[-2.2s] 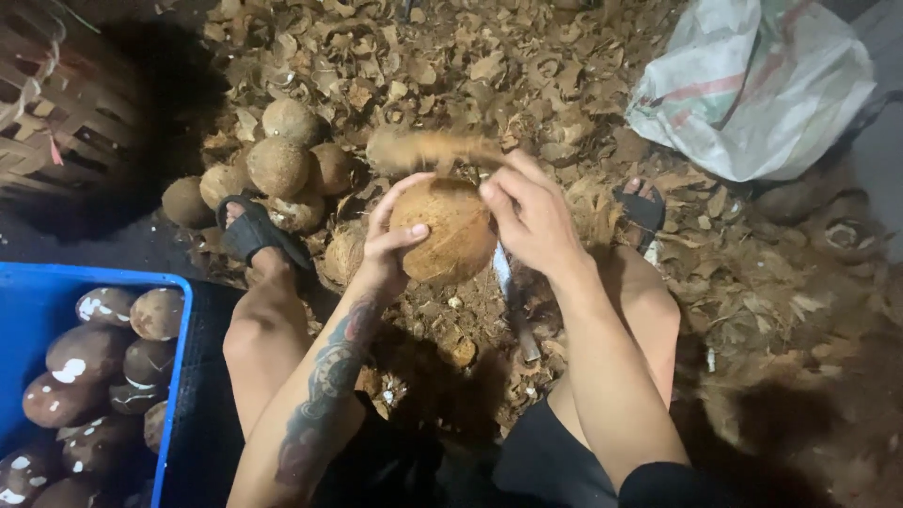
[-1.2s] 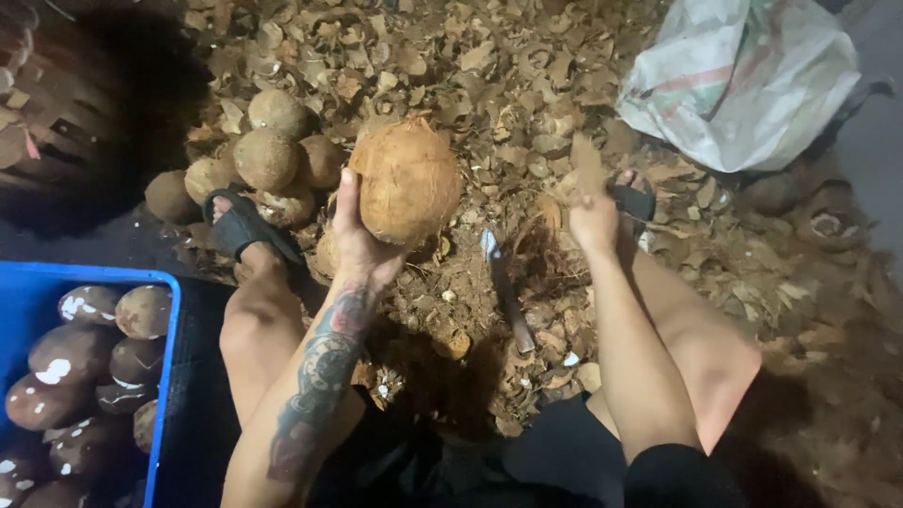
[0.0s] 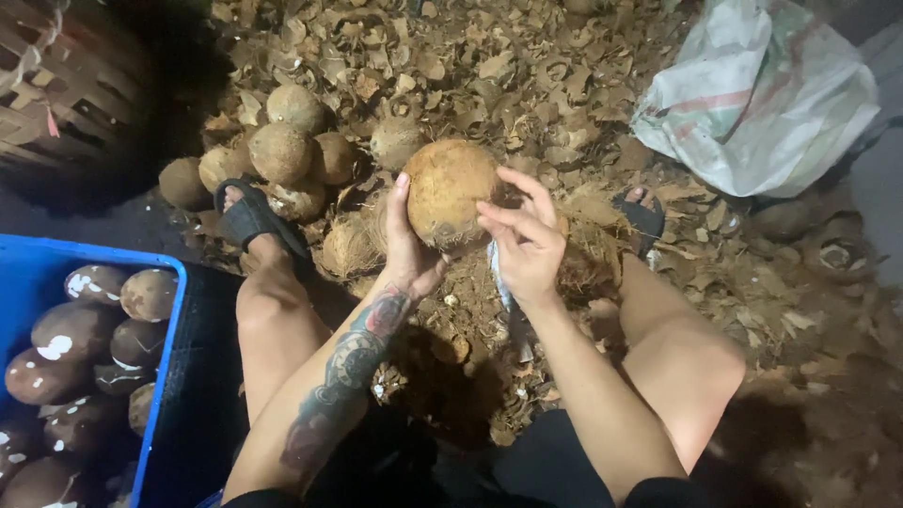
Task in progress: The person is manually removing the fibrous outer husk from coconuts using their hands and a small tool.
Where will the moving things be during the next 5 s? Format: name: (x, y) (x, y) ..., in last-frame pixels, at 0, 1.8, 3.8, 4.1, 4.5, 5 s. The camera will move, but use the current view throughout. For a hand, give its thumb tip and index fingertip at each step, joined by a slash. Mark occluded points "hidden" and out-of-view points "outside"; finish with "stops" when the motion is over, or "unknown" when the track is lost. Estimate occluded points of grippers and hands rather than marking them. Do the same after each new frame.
orange-brown coconut: (451, 192) (228, 182) stops
hairy tan coconut: hidden (401, 233) (396, 226) (397, 228) (403, 220) (393, 199)
left hand: (398, 171)/(440, 171) (239, 186)/(198, 173) (421, 228)/(389, 193) (391, 209)/(394, 201) (374, 192)/(385, 193) (349, 174)/(392, 162)

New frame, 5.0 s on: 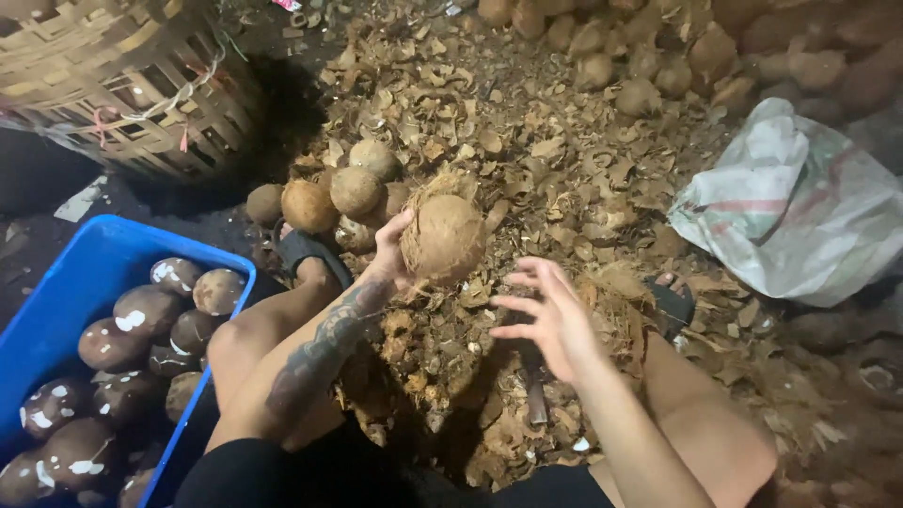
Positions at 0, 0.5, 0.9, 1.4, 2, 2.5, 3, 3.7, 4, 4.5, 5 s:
hairy tan coconut: (444, 234) (484, 266) (483, 277) (487, 297) (489, 309) (479, 321) (490, 328) (495, 324) (486, 350) (487, 326) (482, 301)
left hand: (418, 204)/(451, 204) (493, 256)/(491, 201) (480, 224)/(486, 213) (494, 253)/(486, 237) (492, 253)/(488, 256) (495, 250)/(501, 256) (506, 257)/(512, 258) (511, 260)/(508, 263) (518, 286)/(506, 300) (496, 255)/(492, 277) (470, 239)/(469, 255)
right hand: (544, 267)/(516, 264) (478, 270)/(523, 235) (496, 253)/(510, 233) (495, 264)/(499, 266) (515, 269)/(524, 256) (496, 278)/(492, 247) (549, 253)/(537, 246) (530, 270)/(509, 253) (559, 299)/(518, 283) (756, 220)/(770, 200) (616, 283)/(619, 271)

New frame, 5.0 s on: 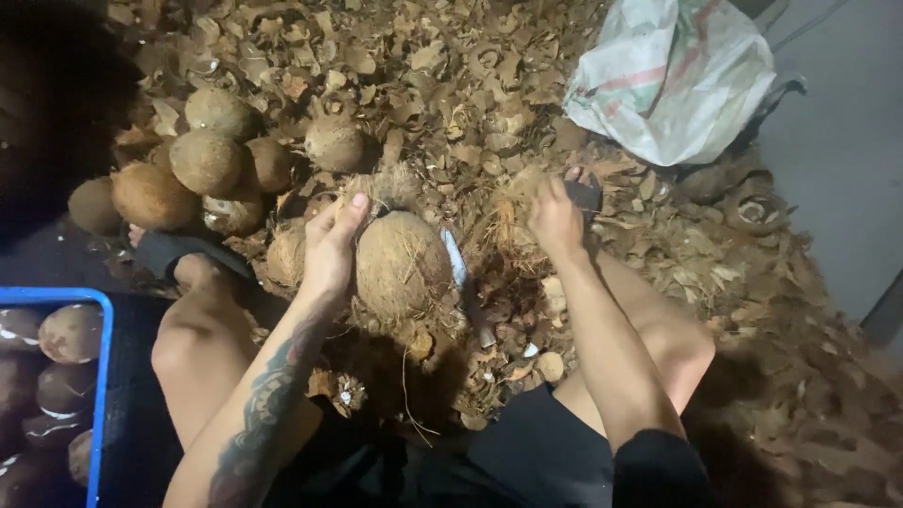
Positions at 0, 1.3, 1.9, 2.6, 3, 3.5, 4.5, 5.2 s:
hairy tan coconut: (402, 262) (417, 271) (424, 272) (434, 264) (405, 235) (386, 249) (306, 242) (360, 252)
left hand: (365, 201)/(370, 220) (416, 226)/(396, 200) (402, 225)/(382, 215) (401, 223)/(407, 216) (314, 188)/(350, 198) (298, 196)/(324, 213) (204, 214)/(225, 202) (270, 198)/(294, 207)
right hand: (534, 200)/(534, 187) (417, 199)/(429, 219) (442, 180)/(445, 208) (502, 171)/(491, 177) (546, 145)/(555, 136) (405, 213)/(393, 205) (640, 151)/(692, 120) (410, 243)/(405, 204)

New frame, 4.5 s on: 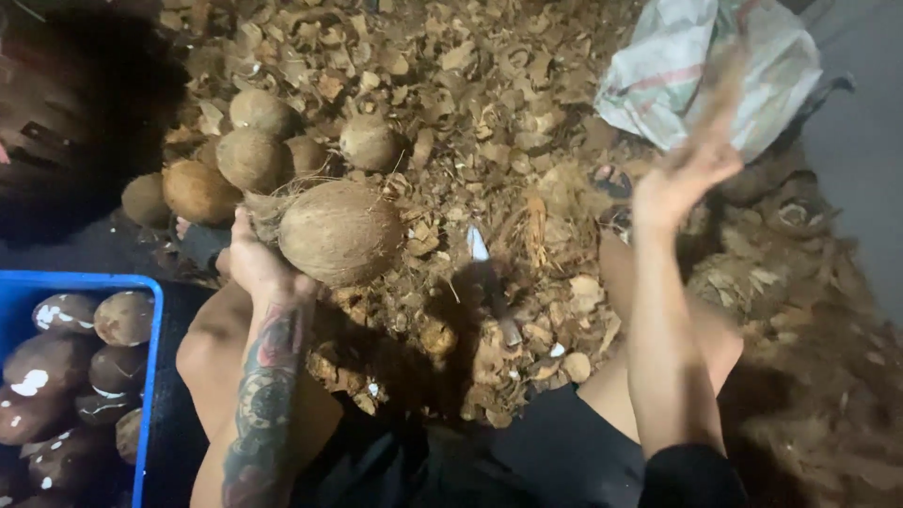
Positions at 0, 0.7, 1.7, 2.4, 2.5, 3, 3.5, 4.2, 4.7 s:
hairy tan coconut: (340, 233) (391, 244) (420, 247) (461, 251) (466, 258) (435, 246) (467, 251) (453, 256) (427, 276)
fibrous husk cap: hidden hidden (438, 189) (468, 182) (477, 184) (440, 189) (487, 167) (486, 194) (770, 103)
left hand: (248, 203)/(267, 192) (309, 189)/(330, 199) (435, 277)/(401, 192) (476, 298)/(445, 208) (469, 302)/(452, 214) (452, 286)/(424, 177) (477, 297)/(462, 224) (461, 297)/(445, 216) (432, 318)/(418, 227)
right hand: (674, 149)/(730, 116) (441, 235)/(436, 197) (430, 227)/(454, 164) (498, 158)/(494, 156) (511, 152)/(495, 155) (457, 219)/(462, 206) (519, 155)/(516, 174) (440, 220)/(463, 199) (728, 82)/(824, 102)

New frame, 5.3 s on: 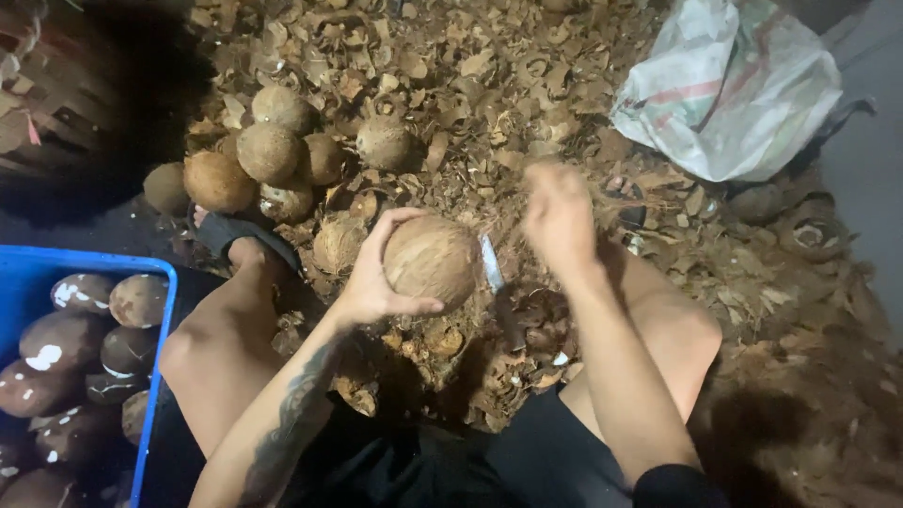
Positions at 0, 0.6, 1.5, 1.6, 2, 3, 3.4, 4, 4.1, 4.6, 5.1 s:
hairy tan coconut: (430, 264) (425, 285) (407, 273) (412, 276) (433, 278) hidden hidden hidden hidden hidden (406, 283)
bundle of husk fibres: (579, 218) (579, 218) (577, 214) (584, 224) (582, 227) (612, 209) (875, 305) (838, 345) (838, 337) (747, 285) hidden
left hand: (445, 316)/(425, 215) (429, 339)/(430, 228) (408, 289)/(389, 251) (421, 291)/(392, 257) (414, 246)/(397, 253) (632, 213)/(584, 185) outside (764, 289)/(771, 286) (804, 309)/(834, 292) (703, 231)/(709, 220) (470, 144)/(488, 135)
right hand: (525, 204)/(512, 185) (511, 197)/(507, 202) (569, 217)/(603, 183) (603, 216)/(628, 198) (611, 214)/(644, 206) (599, 222)/(627, 215) unknown

